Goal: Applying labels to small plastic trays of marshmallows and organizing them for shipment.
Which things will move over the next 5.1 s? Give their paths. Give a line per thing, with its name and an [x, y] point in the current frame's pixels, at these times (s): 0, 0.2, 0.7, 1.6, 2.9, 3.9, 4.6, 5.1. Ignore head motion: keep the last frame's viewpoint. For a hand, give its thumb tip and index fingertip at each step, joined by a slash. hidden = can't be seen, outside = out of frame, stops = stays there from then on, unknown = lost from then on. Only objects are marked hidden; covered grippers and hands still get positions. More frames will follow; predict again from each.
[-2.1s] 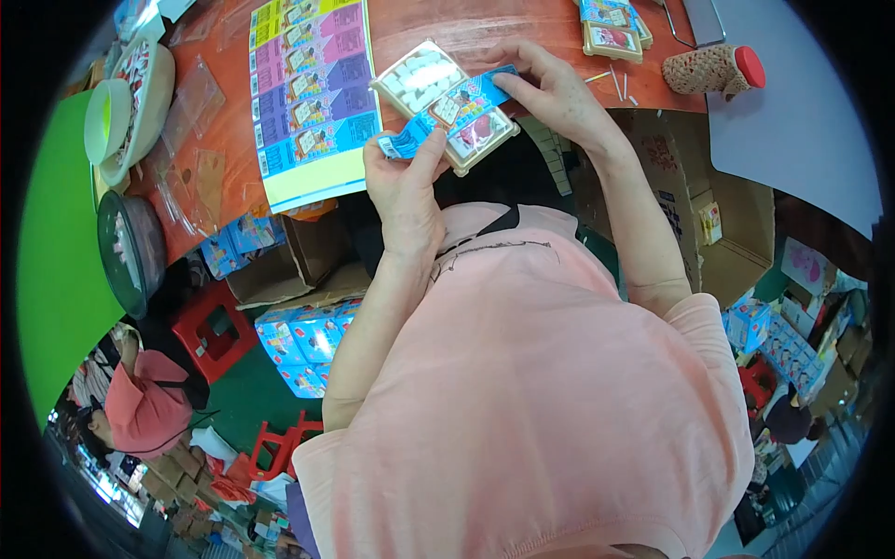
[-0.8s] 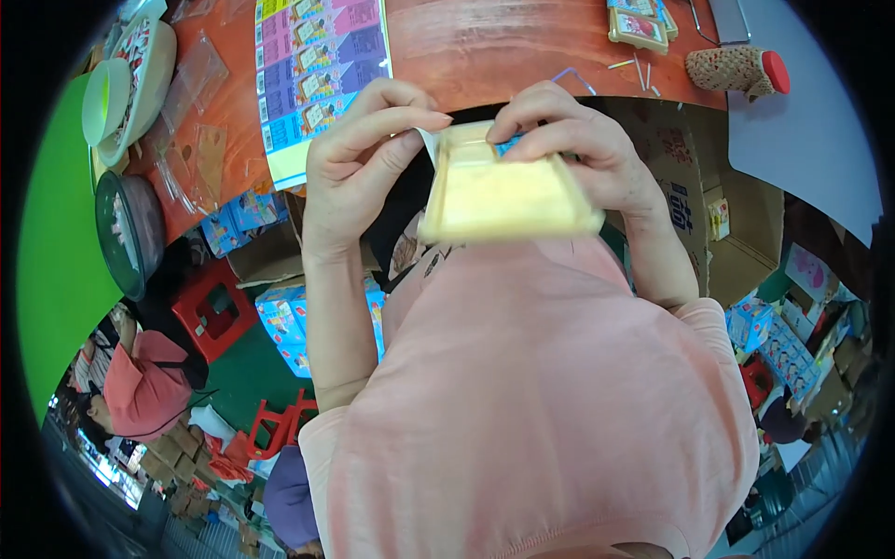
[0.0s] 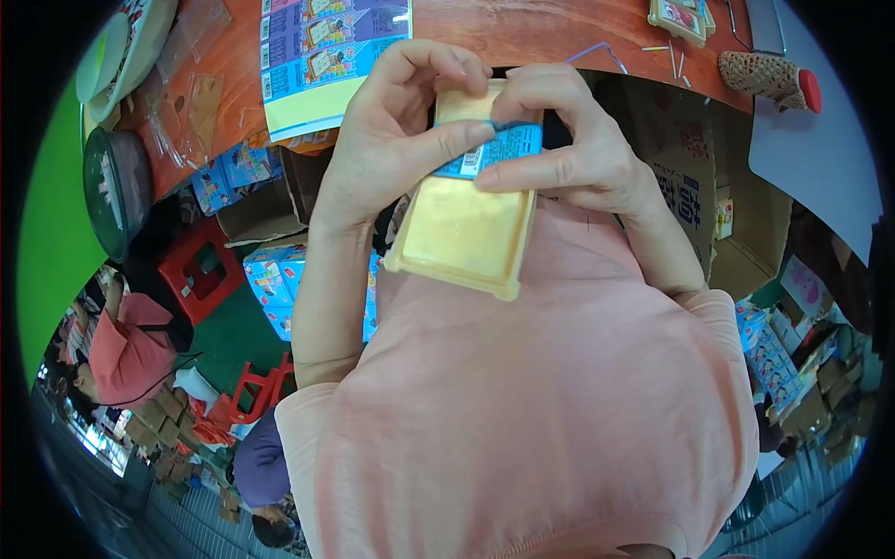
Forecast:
marshmallow tray with blue label: [468, 196] [470, 165] [523, 20] hidden hidden hidden hidden hidden
blue label strip: [489, 150] [479, 125] [547, 53] outside hidden hidden hidden hidden
pair of labeled marshmallow trays: [680, 15] [680, 15] [680, 15] [680, 15] [680, 15] [680, 15] outside hidden
left hand: [491, 146]/[470, 80] [461, 69]/[451, 46] outside [618, 23]/[615, 20] stops
right hand: [517, 188]/[487, 183] [518, 162]/[489, 154] [536, 56]/outside unknown

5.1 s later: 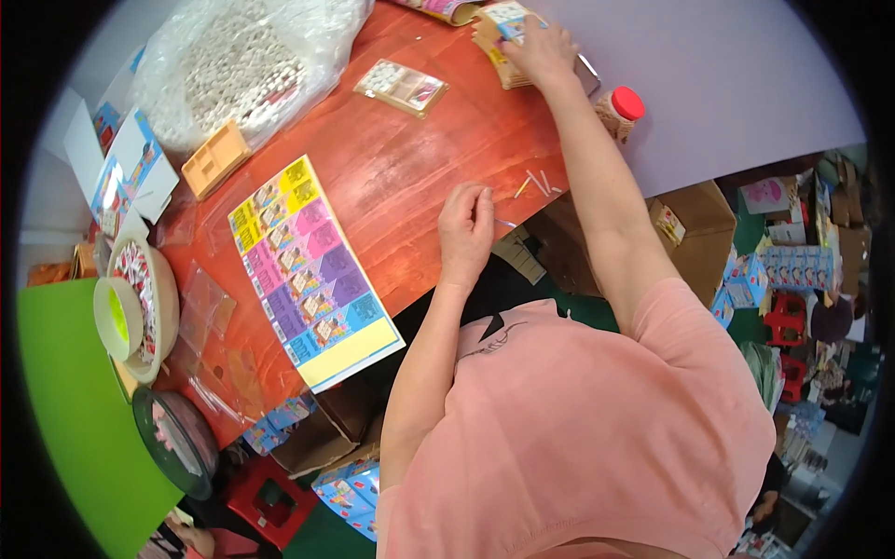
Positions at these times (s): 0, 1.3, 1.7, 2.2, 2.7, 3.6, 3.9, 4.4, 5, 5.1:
labeled marshmallow tray: hidden [451, 76] [516, 23] hidden hidden hidden hidden hidden hidden hidden
clear-lidded marshmallow tray: [400, 87] [400, 87] [400, 87] [387, 151] [396, 158] stops
blue label strip: [333, 328] [333, 328] [333, 328] [333, 328] [333, 328] [408, 307] [410, 307] [409, 306] [420, 139] [439, 139]
colorful label sheets: [309, 273] [309, 273] [309, 273] [314, 278] [365, 282] [361, 274] [363, 277] [362, 278] [286, 277] [280, 278]
left hand: [487, 193]/[485, 195] [340, 388]/[334, 385] [342, 383]/[334, 381] [336, 376]/[316, 380] [371, 368]/[370, 357] [365, 357]/[370, 350] [367, 362]/[365, 355] [368, 363]/[368, 357] [298, 359]/[304, 348] [298, 357]/[295, 351]
right hand: [498, 43]/[525, 22] [442, 91]/[456, 69] [497, 28]/[515, 17] [397, 181]/[394, 146] [363, 304]/[346, 301] [360, 358]/[357, 351] [361, 360]/[358, 352] [362, 357]/[358, 350] [494, 102]/[477, 99] [496, 108]/[480, 103]

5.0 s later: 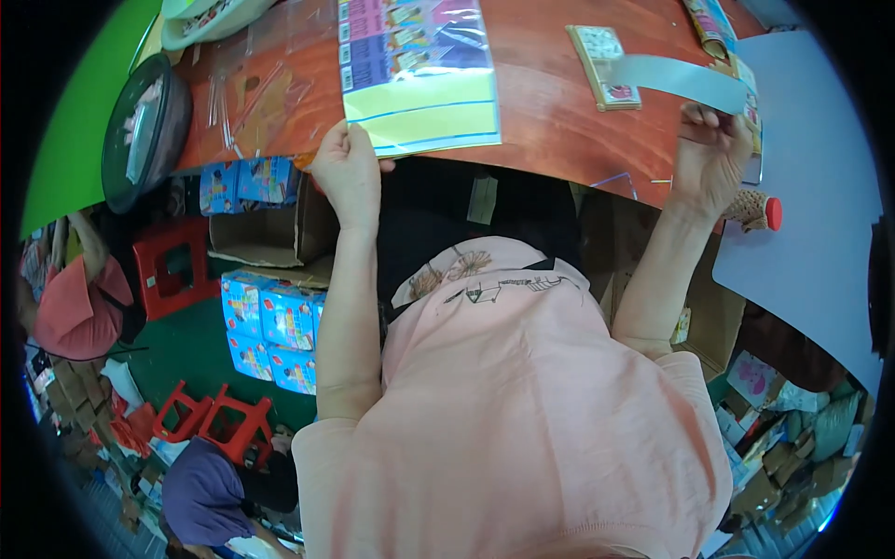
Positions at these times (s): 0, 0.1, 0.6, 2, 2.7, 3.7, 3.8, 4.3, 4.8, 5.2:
clear-lidded marshmallow tray: [604, 66] [604, 66] [604, 66] [604, 66] [604, 66] [569, 146] [561, 150] [545, 161] [559, 193] [552, 178]
blue label strip: [678, 77] [699, 92] [502, 90] [680, 108] [611, 67] [556, 151] [545, 156] [533, 175] [531, 213] [529, 205]
left hand: [360, 123]/[371, 120] [364, 119]/[363, 113] [445, 102]/[478, 98] [598, 65]/[618, 98] [573, 69]/[547, 53] [507, 170]/[494, 157] [494, 178]/[469, 160] [524, 191]/[526, 180] [541, 222]/[537, 208] [537, 207]/[534, 196]
right hand: [741, 119]/[734, 105] [746, 124]/[740, 109] [536, 145]/[548, 115] [739, 113]/[743, 94] [649, 66]/[653, 55] [592, 157]/[583, 130] [583, 163]/[575, 134] [584, 167]/[588, 138] [586, 208]/[569, 192] [575, 212]/[561, 192]

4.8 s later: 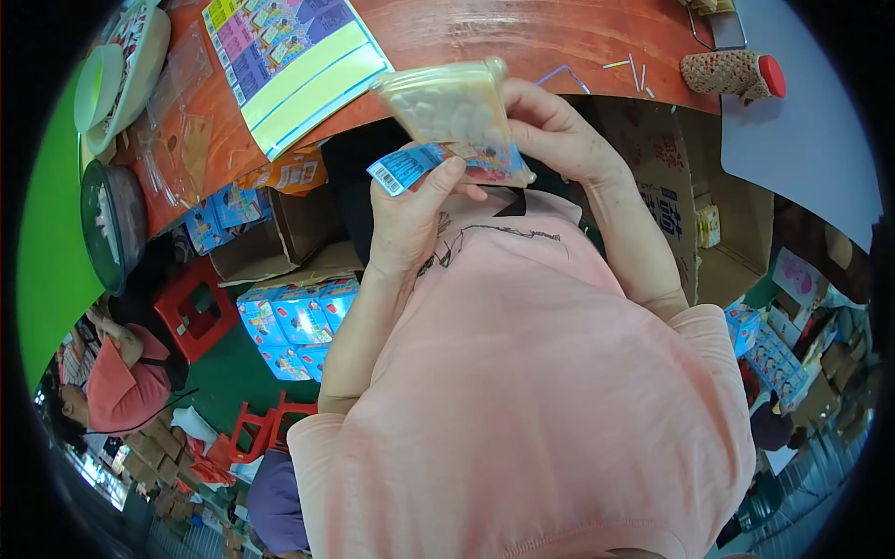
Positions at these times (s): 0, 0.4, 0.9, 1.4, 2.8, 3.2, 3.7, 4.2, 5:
clear-lidded marshmallow tray: [454, 123] [439, 110] [438, 208] [466, 224] hidden hidden hidden hidden hidden
blue label strip: [441, 157] [437, 148] [464, 163] [457, 187] outside hidden hidden hidden hidden
colorful label sheets: [292, 49] [292, 49] [292, 49] [292, 49] [292, 49] [291, 33] [354, 17] hidden hidden
left hand: [459, 161]/[457, 146] [446, 146]/[446, 134] [415, 184]/[365, 150] [455, 215]/[448, 186] [351, 145]/[355, 132] [292, 149]/[305, 153] [293, 140]/[324, 148] [380, 64]/[379, 71] [429, 60]/[401, 63]
right hand: [502, 127]/[476, 115] [493, 136]/[469, 119] [474, 187]/[469, 168] [488, 201]/[475, 175] unknown

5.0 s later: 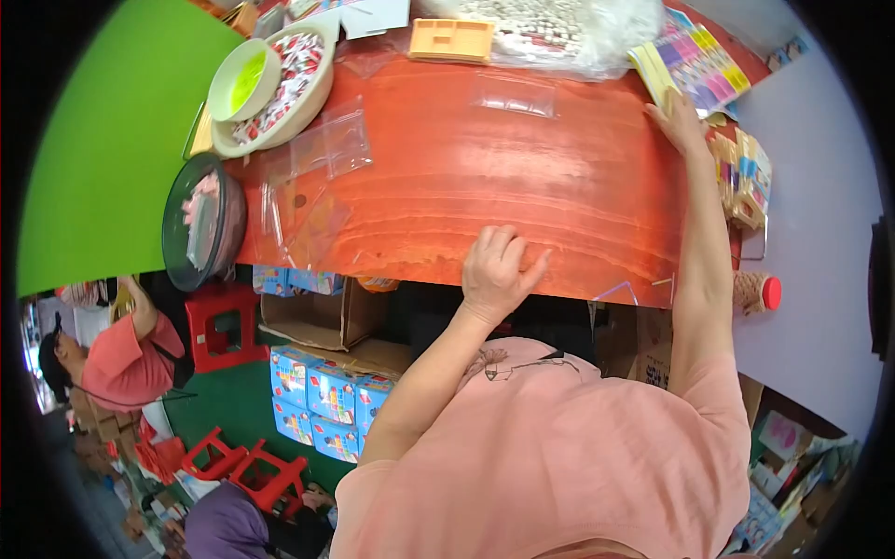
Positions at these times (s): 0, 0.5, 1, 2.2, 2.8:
colorful label sheets: [691, 70] [647, 67] stops
clear plastic lid: [513, 96] [496, 90] [414, 106] stops
stack of empty yellow trays: [452, 41] [452, 41] [435, 39] [542, 113] [520, 114]
left hand: [540, 252]/[521, 247] [519, 242]/[510, 247] [521, 243]/[512, 250] [552, 145]/[536, 87] [495, 95]/[526, 89]
right hand: [656, 97]/[664, 88] [486, 94]/[506, 81] [439, 56]/[442, 37] [559, 102]/[552, 108] [548, 151]/[550, 116]

